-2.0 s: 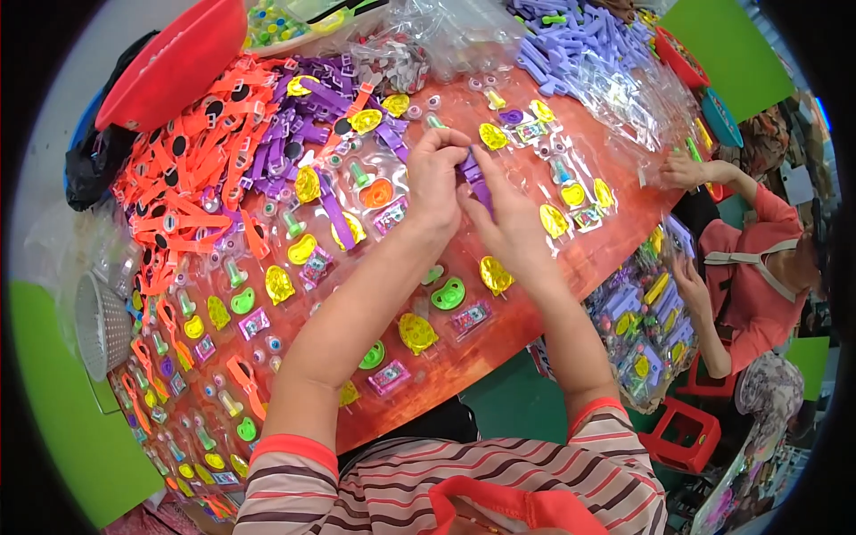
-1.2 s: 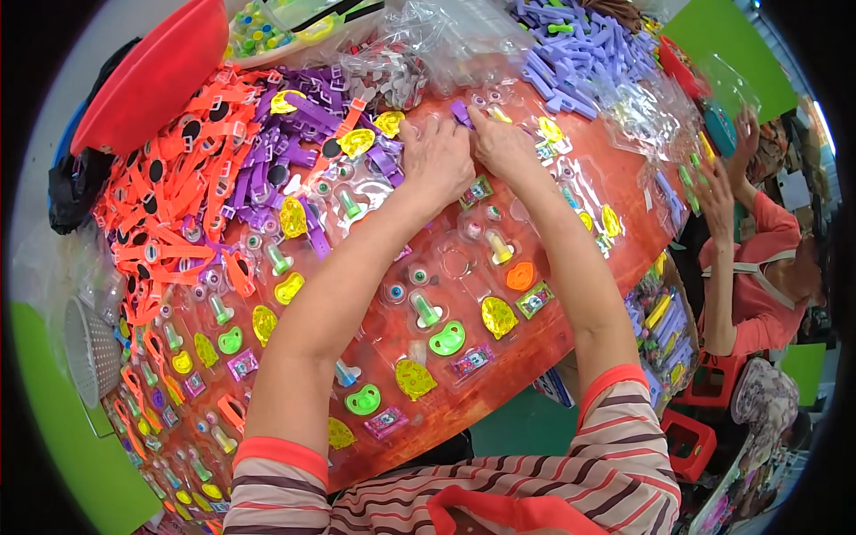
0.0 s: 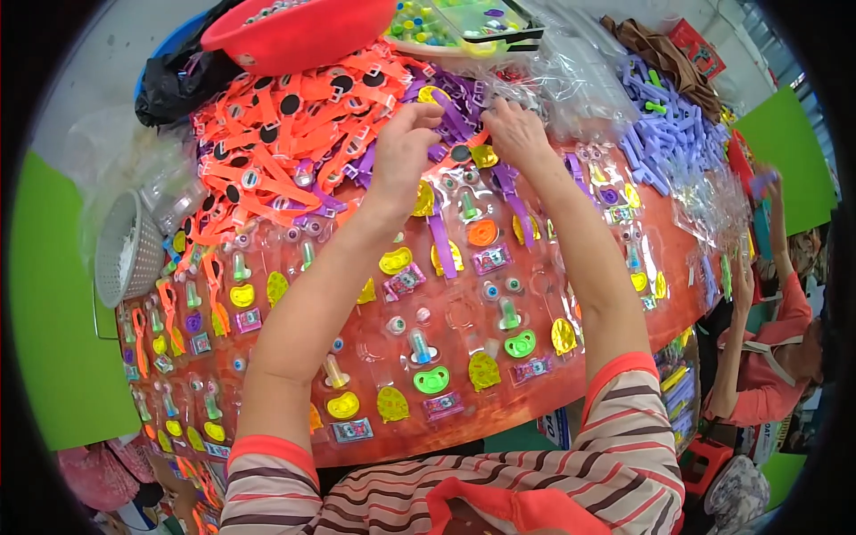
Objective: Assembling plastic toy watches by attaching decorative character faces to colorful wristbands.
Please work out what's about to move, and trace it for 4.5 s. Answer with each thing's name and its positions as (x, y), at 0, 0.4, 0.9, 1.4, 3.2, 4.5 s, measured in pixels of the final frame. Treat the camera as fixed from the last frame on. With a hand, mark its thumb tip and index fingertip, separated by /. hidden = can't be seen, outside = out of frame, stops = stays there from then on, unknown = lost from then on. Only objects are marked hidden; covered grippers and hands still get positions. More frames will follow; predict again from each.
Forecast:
orange toy watch: (460, 152) (459, 142) (486, 347) (482, 434) (475, 418) (478, 347)
left hand: (435, 134)/(445, 114) (454, 174)/(469, 170) (484, 343)/(509, 342) (424, 399)/(465, 380) (492, 421)/(493, 400) (459, 322)/(463, 287)
right hand: (495, 130)/(491, 121) (505, 129)/(510, 124) (550, 286)/(512, 267) (527, 391)/(516, 368) (483, 418)/(484, 393) (485, 341)/(479, 338)

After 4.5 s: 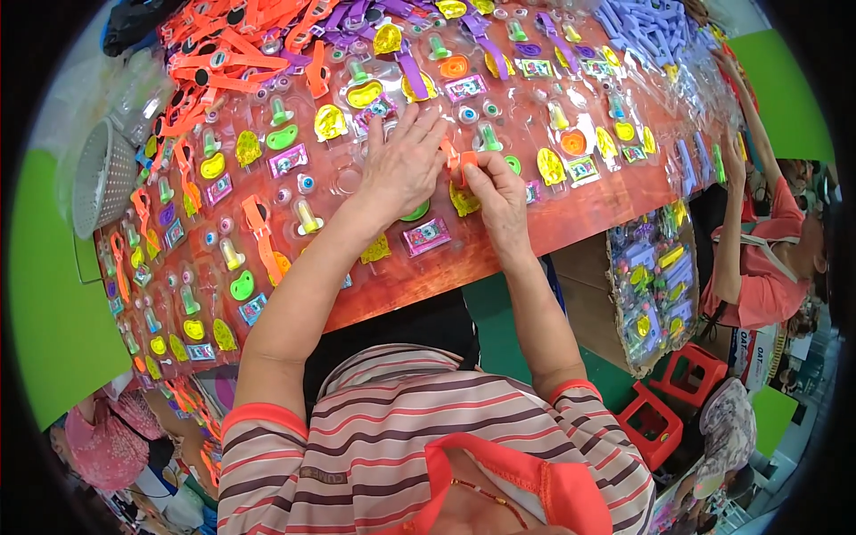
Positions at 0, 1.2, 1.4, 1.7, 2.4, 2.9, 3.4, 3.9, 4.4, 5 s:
orange toy watch: (459, 163) (454, 156) (449, 155) (447, 150) (438, 139) (442, 132) (456, 154) stops
purple toy watch: hidden hidden hidden hidden hidden hidden hidden hidden (376, 54) (401, 197)
purple toy watch: hidden hidden hidden hidden hidden hidden hidden hidden (354, 43) (422, 156)
left hand: (439, 156)/(439, 120) (450, 174)/(426, 111) (449, 172)/(422, 108) (451, 171)/(420, 109) (442, 169)/(412, 101) (441, 166)/(428, 101) (446, 175)/(430, 120) (469, 171)/(443, 118) (355, 64)/(372, 50) (378, 185)/(404, 147)
right hand: (468, 166)/(461, 165) (462, 167)/(469, 140) (468, 176)/(462, 159) (467, 175)/(468, 160) (464, 164)/(452, 137) (463, 164)/(449, 137) (443, 182)/(436, 147) (368, 16)/(384, 17) (407, 76)/(412, 66) (451, 127)/(421, 118)

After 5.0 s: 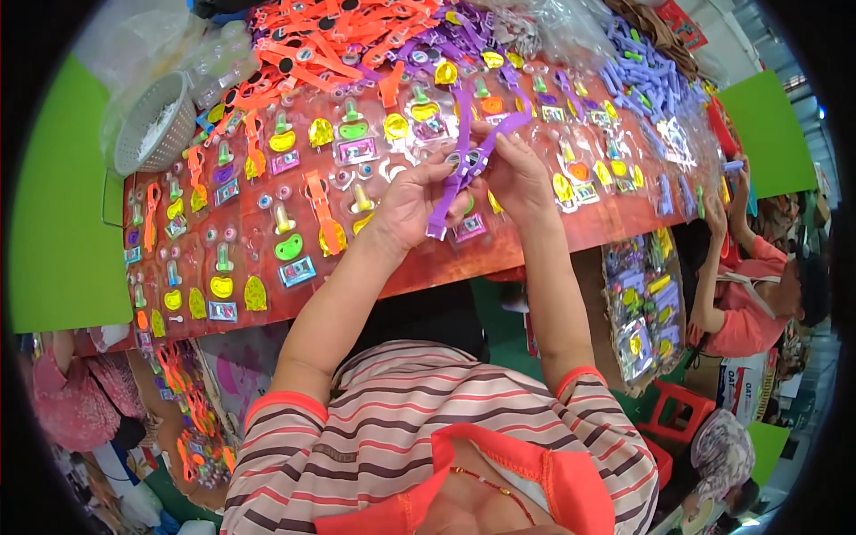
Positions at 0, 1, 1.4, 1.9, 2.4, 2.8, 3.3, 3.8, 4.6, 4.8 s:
purple toy watch: (460, 181) (468, 223) (477, 234) (479, 258) (452, 261) (451, 259) (461, 240) (548, 203) (614, 124) (605, 133)
purple toy watch: (475, 156) (439, 160) stops
left hand: (449, 165)/(467, 144) (428, 199)/(438, 181) (441, 240)/(460, 224) (448, 243)/(456, 218) (442, 241)/(450, 212) (445, 244)/(447, 216) (467, 272)/(464, 265) (498, 207)/(509, 192) (576, 129)/(589, 109) (580, 152)/(589, 129)
right hand: (503, 135)/(481, 127) (493, 189)/(489, 167) (501, 188)/(492, 183) (505, 234)/(501, 205) (472, 256)/(472, 228) (476, 263)/(466, 233) (462, 253)/(473, 216) (582, 204)/(575, 202) (606, 144)/(604, 136) (595, 143)/(595, 135)

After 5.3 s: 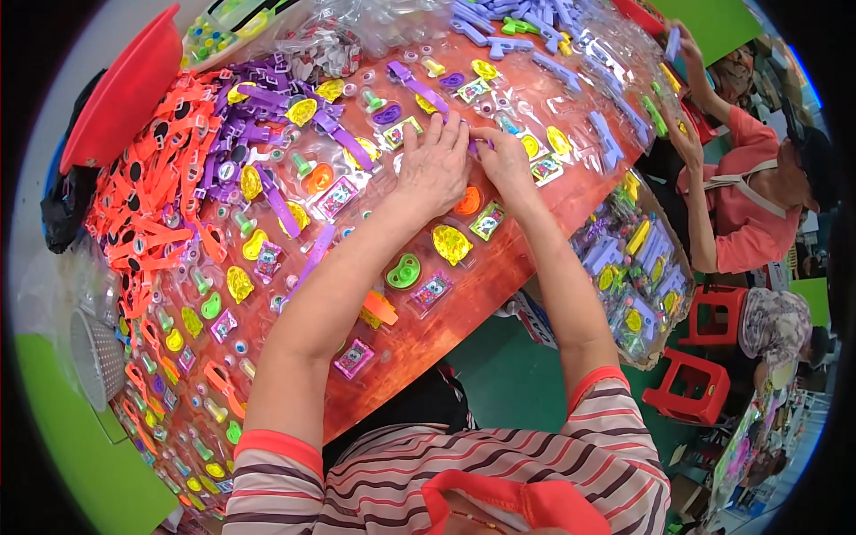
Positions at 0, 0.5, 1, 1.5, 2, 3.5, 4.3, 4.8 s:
purple toy watch: (316, 254) (316, 254) (316, 254) (316, 254) (319, 273) (360, 384) (366, 381) (377, 335)
left hand: (464, 162)/(461, 124) (466, 167)/(459, 130) (471, 159)/(459, 125) (201, 234)/(208, 192) (289, 382)/(294, 355) (306, 366)/(319, 343) (332, 379)/(349, 360) (391, 376)/(385, 359)
right hand: (481, 142)/(473, 131) (480, 151)/(472, 141) (506, 183)/(516, 156) (320, 279)/(306, 268) (318, 281)/(310, 271) (358, 422)/(350, 418) (361, 395)/(366, 402) (384, 354)/(375, 333)

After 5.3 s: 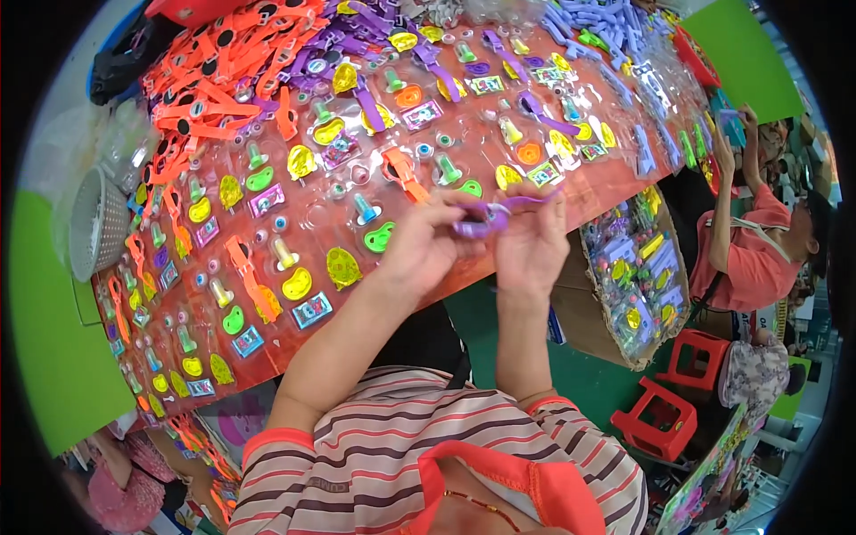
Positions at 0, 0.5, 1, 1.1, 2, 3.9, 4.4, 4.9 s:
purple toy watch: (487, 218) (487, 136) (490, 157) (493, 158) (476, 134) stops
purple toy watch: hidden hidden hidden hidden (380, 4) (438, 201) (415, 230) (325, 207)
left hand: (458, 215)/(474, 199) (468, 122)/(485, 113) (478, 169)/(483, 135) (481, 172)/(486, 139) (445, 188)/(457, 155) (430, 244)/(426, 235) (375, 242)/(381, 219) (290, 209)/(293, 176)
right hand: (549, 200)/(543, 194) (507, 154)/(503, 152) (500, 162)/(499, 164) (503, 172)/(503, 173) (379, 13)/(390, 8) (420, 231)/(421, 209) (483, 219)/(478, 221) (334, 237)/(330, 236)

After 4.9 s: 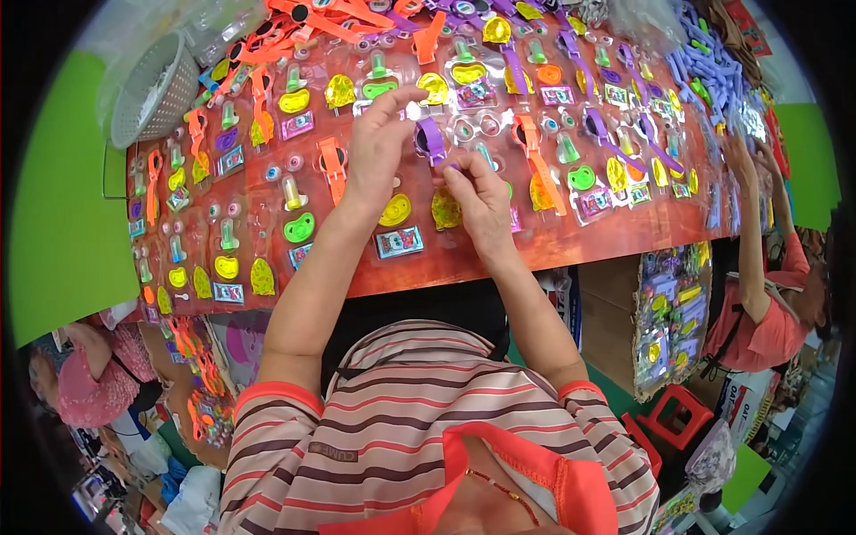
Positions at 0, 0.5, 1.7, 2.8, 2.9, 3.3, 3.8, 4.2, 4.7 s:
purple toy watch: (429, 140) (447, 156) (455, 194) (453, 204) (453, 204) (453, 204) (453, 204) (453, 204) hidden
left hand: (415, 127)/(427, 96) (442, 163)/(445, 113) (440, 167)/(444, 117) (473, 205)/(479, 155) (471, 206)/(479, 154) (456, 204)/(468, 158) (452, 200)/(461, 158) (425, 210)/(433, 167) (464, 150)/(455, 106)
right hand: (450, 172)/(444, 169) (443, 198)/(444, 193) (488, 126)/(484, 106) (570, 105)/(572, 89) (552, 65)/(552, 53) (507, 5)/(514, 1) outside outside (444, 182)/(447, 155)

